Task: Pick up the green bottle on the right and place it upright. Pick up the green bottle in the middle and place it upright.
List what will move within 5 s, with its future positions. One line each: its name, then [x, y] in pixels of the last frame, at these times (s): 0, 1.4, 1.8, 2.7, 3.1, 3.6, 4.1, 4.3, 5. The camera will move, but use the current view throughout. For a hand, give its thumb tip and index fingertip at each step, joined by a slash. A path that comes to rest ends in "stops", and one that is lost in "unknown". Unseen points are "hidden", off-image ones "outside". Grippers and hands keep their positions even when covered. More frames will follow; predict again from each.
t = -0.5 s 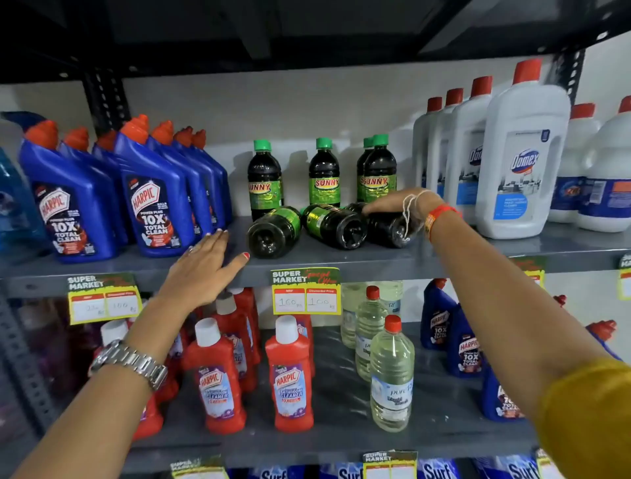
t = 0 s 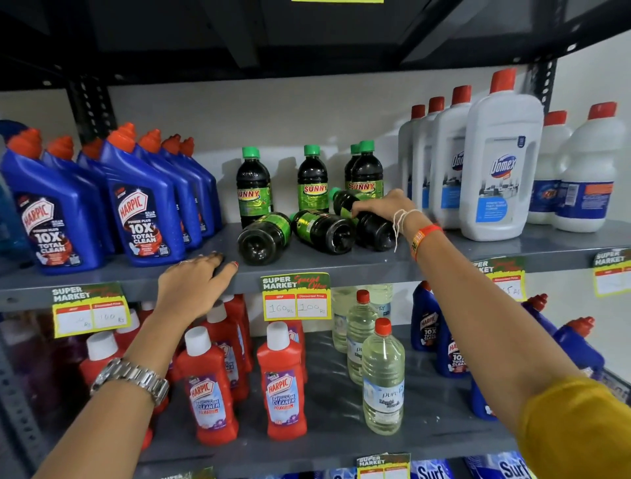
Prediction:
dark Sunny bottle with green cap and label: [366, 223] [384, 198] stops
dark Sunny bottle with green cap and label: [323, 230] [323, 230] [323, 230] [323, 230] [323, 230] [310, 231] [309, 190] [308, 201] [314, 200]
left hand: [234, 261]/[224, 256] [231, 262]/[223, 256] [232, 263]/[223, 258] [232, 263]/[222, 256] [232, 262]/[223, 259] [230, 265]/[222, 273] [232, 265]/[224, 270] stops
right hand: [345, 214]/[366, 213] [376, 219]/[394, 199] [362, 224]/[401, 197] [363, 218]/[395, 198] [329, 181]/[339, 154] [303, 233]/[315, 221] [289, 200]/[312, 180] [290, 207]/[309, 186] [306, 213]/[327, 197]

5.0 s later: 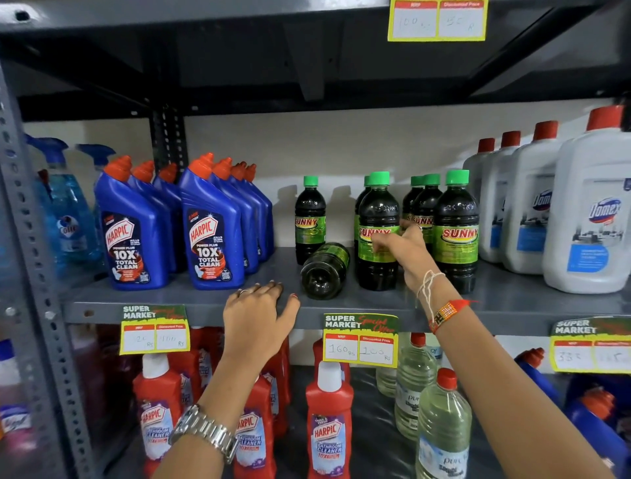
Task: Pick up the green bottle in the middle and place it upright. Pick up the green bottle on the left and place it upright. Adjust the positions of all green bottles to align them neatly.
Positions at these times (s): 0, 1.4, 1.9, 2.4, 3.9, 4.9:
dark Sunny bottle with green cap and label: [325, 270] [321, 270] [327, 267] [303, 233] [306, 233] [309, 232]
left hand: [293, 298]/[281, 297] [294, 296]/[280, 292] [292, 295]/[281, 297] [292, 294]/[280, 294] [292, 294]/[282, 291] [316, 268]/[284, 245]
right hand: [370, 247]/[391, 230] [297, 262]/[308, 249] [300, 244]/[319, 235] [285, 237]/[315, 192] [284, 257]/[315, 237] [366, 275]/[405, 230]

